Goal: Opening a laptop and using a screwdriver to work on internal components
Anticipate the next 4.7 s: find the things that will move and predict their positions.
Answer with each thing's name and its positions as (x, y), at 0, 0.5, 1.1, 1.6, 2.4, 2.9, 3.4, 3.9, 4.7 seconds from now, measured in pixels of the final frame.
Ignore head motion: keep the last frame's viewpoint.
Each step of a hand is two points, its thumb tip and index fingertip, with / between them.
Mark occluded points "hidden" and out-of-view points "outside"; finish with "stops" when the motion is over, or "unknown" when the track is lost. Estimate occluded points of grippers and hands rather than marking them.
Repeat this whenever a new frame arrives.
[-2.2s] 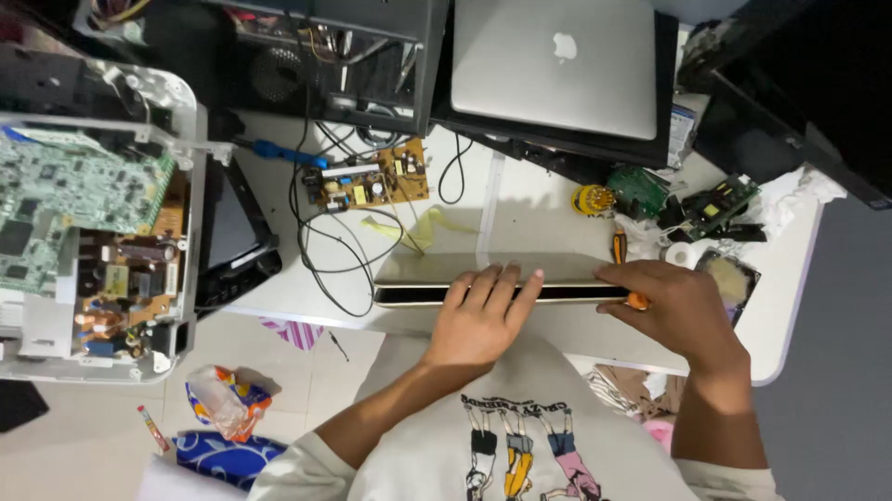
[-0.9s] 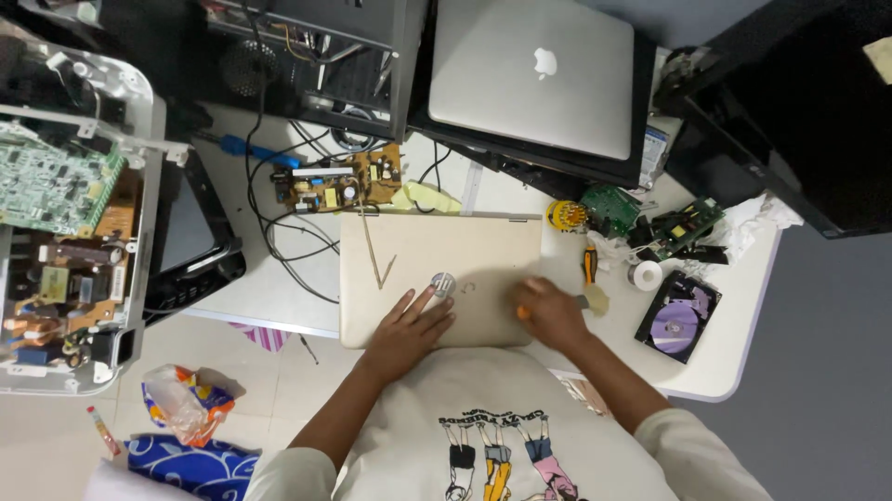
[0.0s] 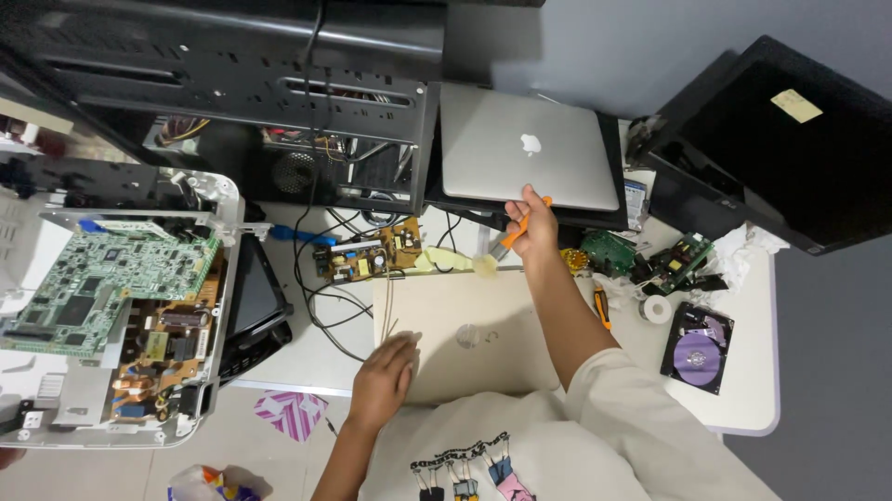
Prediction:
silver MacBook laptop: (528, 147) (539, 151) (541, 155) (550, 151) (588, 201) (460, 345) (457, 321) (454, 307) (452, 308)
orange-handled brush: (513, 235) (521, 232) (519, 218) (513, 219) (578, 306) (587, 386) (568, 348) (582, 346) (561, 319)
left hand: (407, 365)/(415, 342) (433, 339)/(441, 323) (421, 354)/(431, 337) unknown
right hand: (530, 188)/(525, 191) (548, 175)/(548, 179) (546, 187)/(542, 189) (546, 185)/(546, 184) (595, 278)/(593, 270) (522, 412)/(497, 355) (498, 374)/(469, 343) (525, 328)/(524, 309) (541, 319)/(553, 311)

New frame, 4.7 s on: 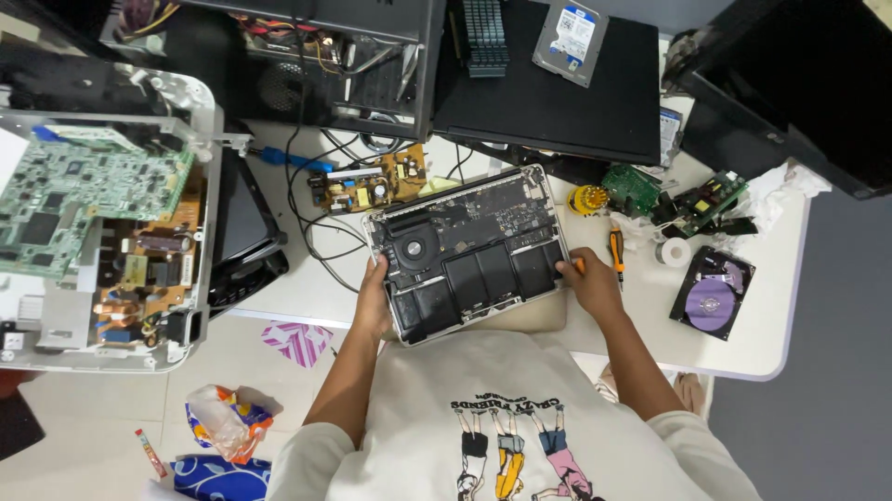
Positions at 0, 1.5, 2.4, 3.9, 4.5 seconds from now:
orange-handled brush: (580, 266) (580, 284) (561, 216) (590, 210) (530, 226)
left hand: (381, 252)/(385, 245) (394, 262)/(361, 261) (399, 259)/(371, 233) (396, 256)/(370, 232) (396, 253)/(369, 228)
right hand: (559, 266)/(571, 257) (563, 296)/(573, 287) (537, 229)/(539, 222) (577, 231)/(570, 229) (519, 249)/(510, 249)

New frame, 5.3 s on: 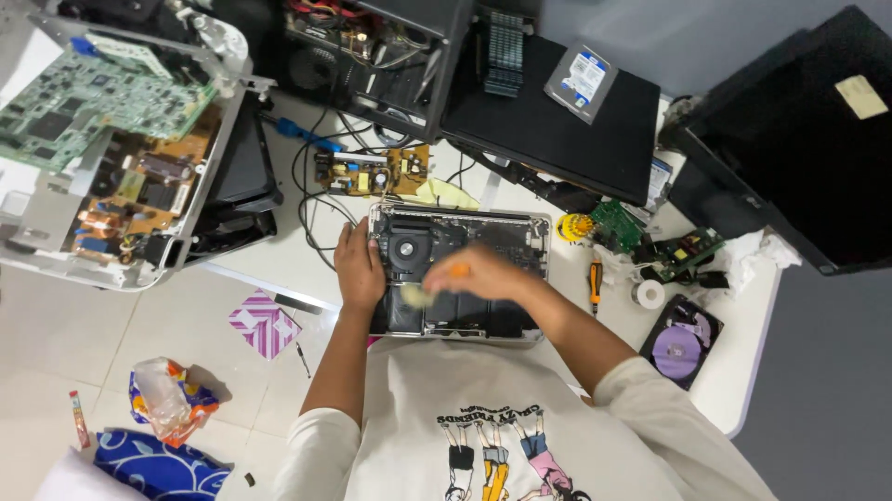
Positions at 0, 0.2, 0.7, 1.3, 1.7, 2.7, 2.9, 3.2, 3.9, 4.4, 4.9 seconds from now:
orange-handled brush: (438, 281) (449, 210) (403, 225) (485, 304) (511, 268) stops
left hand: (373, 242)/(367, 218) (371, 242)/(367, 219) (359, 240)/(367, 222) (392, 246)/(374, 220) (400, 252)/(400, 259) (412, 267)/(418, 240) (408, 261)/(406, 230) (413, 268)/(415, 240) (423, 274)/(415, 239) (415, 262)/(405, 229) (418, 266)/(410, 238)
right hand: (435, 287)/(428, 280) (431, 226)/(427, 221) (395, 251)/(388, 247) (479, 294)/(467, 284) (518, 255)/(512, 241) (520, 255)/(513, 247) stops

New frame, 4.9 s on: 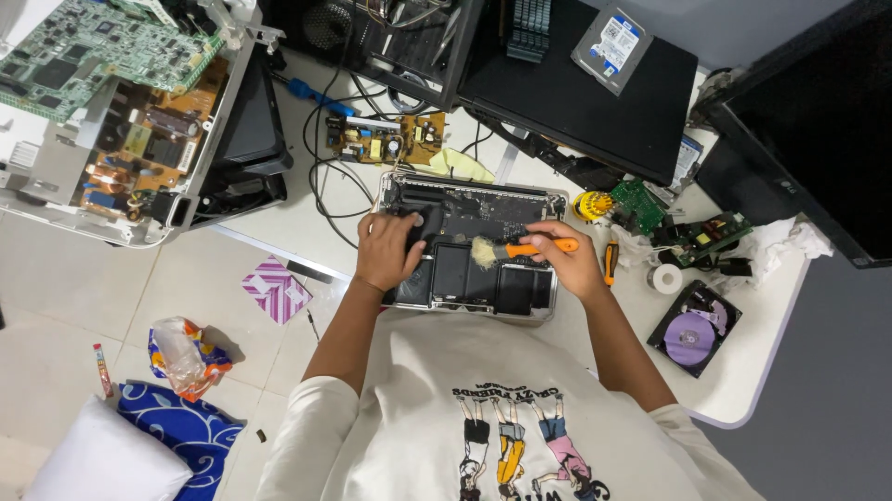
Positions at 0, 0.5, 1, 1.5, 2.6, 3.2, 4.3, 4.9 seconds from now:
orange-handled brush: (523, 249) (522, 249) (522, 249) (527, 237) (514, 234) (518, 284) (541, 222) (447, 231)
left hand: (425, 241)/(419, 212) (430, 244)/(415, 206) (428, 246)/(424, 213) (398, 280)/(354, 234) (419, 307)/(411, 256) (422, 302)/(412, 239) (430, 301)/(408, 230) (418, 275)/(376, 218)
right hand: (531, 239)/(527, 228) (530, 238)/(526, 228) (533, 237)/(528, 228) (535, 231)/(526, 228) (518, 233)/(512, 230) (523, 271)/(515, 270) (538, 256)/(547, 232) (456, 238)/(460, 215)

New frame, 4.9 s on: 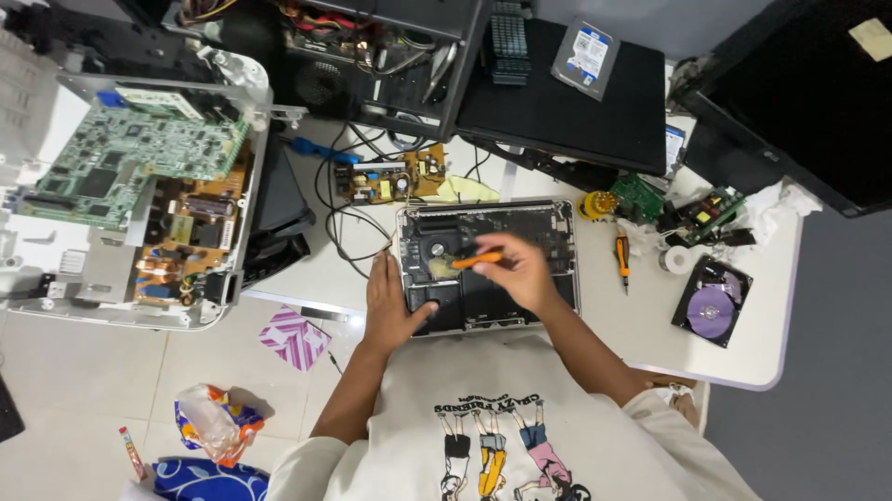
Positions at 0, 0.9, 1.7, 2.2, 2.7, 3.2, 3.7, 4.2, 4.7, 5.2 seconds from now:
orange-handled brush: (466, 262) (537, 207) (599, 224) (556, 252) (567, 258) (560, 254) (571, 244) (593, 289) (597, 288) (598, 280)
left hand: (439, 306)/(391, 256) (439, 314)/(391, 257) (440, 311)/(393, 255) (417, 274)/(395, 245) (404, 227)/(400, 233) (402, 236)/(402, 235) (407, 243)/(391, 218) (444, 281)/(424, 242) (442, 281)/(423, 242) (443, 301)/(422, 258)
right hand: (475, 267)/(476, 245) (560, 203)/(566, 195) (594, 229)/(592, 225) (558, 248)/(554, 240) (572, 261)/(567, 252) (567, 254)/(562, 244) (572, 248)/(569, 238) (578, 272)/(574, 257) (589, 262)/(592, 247) (613, 279)/(609, 271)

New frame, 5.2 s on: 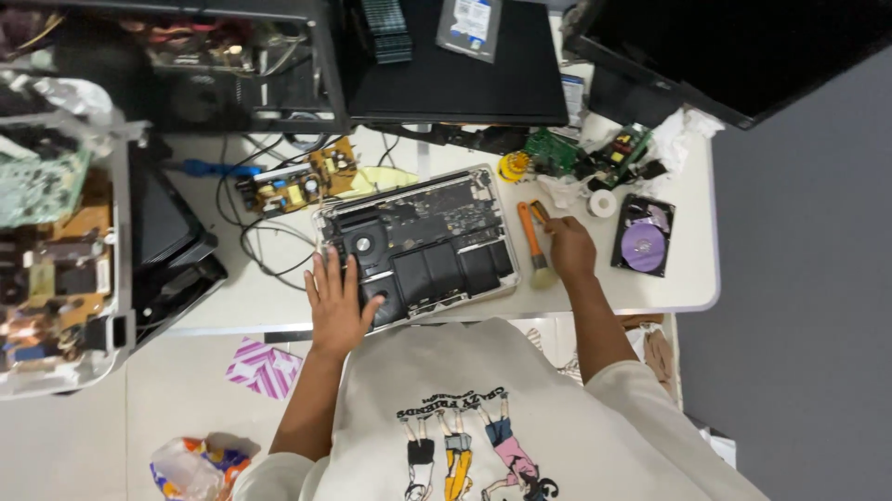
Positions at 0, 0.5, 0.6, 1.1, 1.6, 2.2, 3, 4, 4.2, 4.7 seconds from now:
orange and black screwdriver: (542, 216) (480, 214) (465, 219) (429, 235) (404, 243) (400, 217) (454, 252) (458, 253) (458, 252) (427, 258)
left hand: (384, 298)/(352, 259) (390, 324)/(343, 272) (391, 326)/(342, 271) (390, 321)/(343, 270) (390, 323)/(342, 271) (392, 323)/(343, 273) (394, 325)/(346, 272) (393, 324)/(343, 272) (392, 324)/(342, 272) (391, 326)/(328, 274)
right hand: (551, 236)/(545, 230) (463, 230)/(484, 201) (444, 238)/(463, 211) (414, 251)/(426, 230) (409, 257)/(404, 241) (408, 244)/(401, 220) (441, 258)/(448, 250) (439, 259)/(453, 254) (441, 257)/(453, 251) (412, 262)/(419, 251)

